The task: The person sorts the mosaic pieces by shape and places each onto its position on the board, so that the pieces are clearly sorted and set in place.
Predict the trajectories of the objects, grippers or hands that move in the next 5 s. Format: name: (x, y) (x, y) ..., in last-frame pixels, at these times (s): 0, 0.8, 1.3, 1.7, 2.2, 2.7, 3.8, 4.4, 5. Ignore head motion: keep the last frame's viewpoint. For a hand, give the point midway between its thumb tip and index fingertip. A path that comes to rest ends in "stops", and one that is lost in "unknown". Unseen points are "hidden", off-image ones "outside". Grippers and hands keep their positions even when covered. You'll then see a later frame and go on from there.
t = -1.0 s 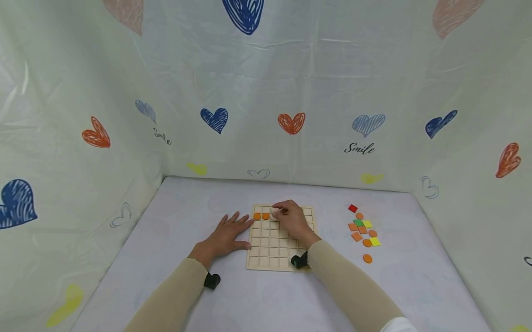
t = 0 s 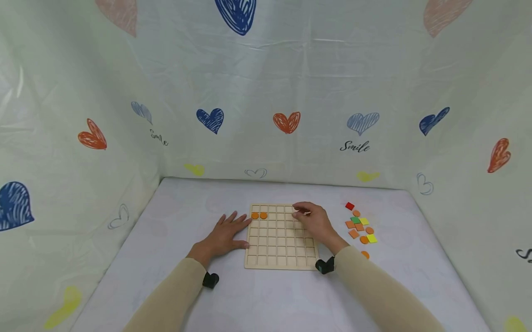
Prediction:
orange round mosaic piece: (365, 255) (365, 255) (365, 255) (365, 255) (365, 255) (365, 252) (344, 237) (327, 230) (312, 223)
right hand: (291, 211) (333, 226) (357, 241) (368, 256) (366, 259) (366, 255) (346, 239) (328, 231) (312, 226)

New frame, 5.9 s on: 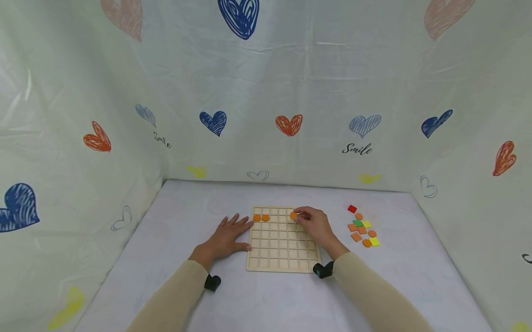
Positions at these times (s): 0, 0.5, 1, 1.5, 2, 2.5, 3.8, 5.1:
orange round mosaic piece: (293, 216) (283, 214) (277, 214) (275, 217) stops
right hand: (292, 217) (281, 215) (275, 215) (272, 217) (271, 218) (271, 219) (278, 213) (296, 218)

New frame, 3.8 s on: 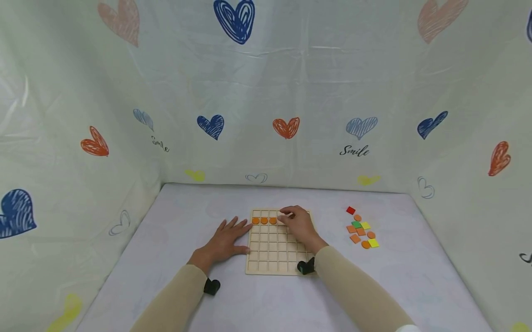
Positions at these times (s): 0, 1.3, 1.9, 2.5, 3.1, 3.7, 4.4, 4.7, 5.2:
right hand: (276, 216) (295, 220) (316, 229) (341, 234) (365, 244) (367, 249) stops

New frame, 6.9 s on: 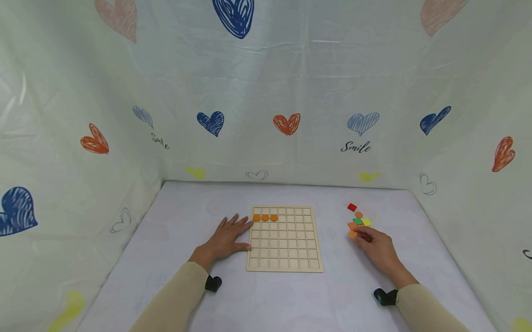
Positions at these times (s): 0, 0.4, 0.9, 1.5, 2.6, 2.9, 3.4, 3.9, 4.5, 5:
orange round mosaic piece: (352, 234) (341, 229) (326, 224) (309, 219) (287, 215) (285, 215) stops
right hand: (354, 236) (342, 232) (327, 226) (309, 220) (284, 215) stops

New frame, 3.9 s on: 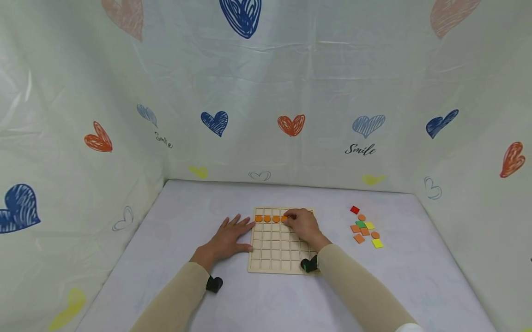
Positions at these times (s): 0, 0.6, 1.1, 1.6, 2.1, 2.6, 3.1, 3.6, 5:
right hand: (281, 220) (282, 220) (284, 219) (286, 216) (289, 216) (297, 216) (307, 218) (329, 221) (376, 234)

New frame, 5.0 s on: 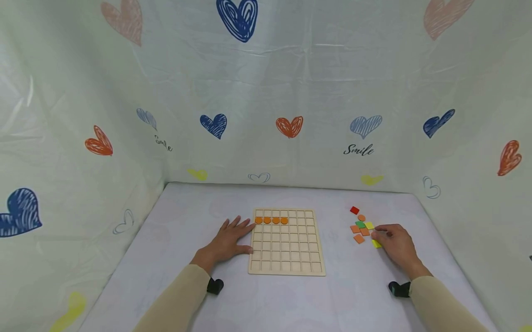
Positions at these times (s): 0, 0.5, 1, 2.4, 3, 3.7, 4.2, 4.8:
orange round mosaic piece: (375, 234) (382, 232) (382, 232) (381, 228) (368, 222) (353, 218) (343, 217) (329, 215)
right hand: (376, 235) (386, 232) (386, 235) (384, 230) (371, 224) (353, 220) (343, 218) (329, 216)

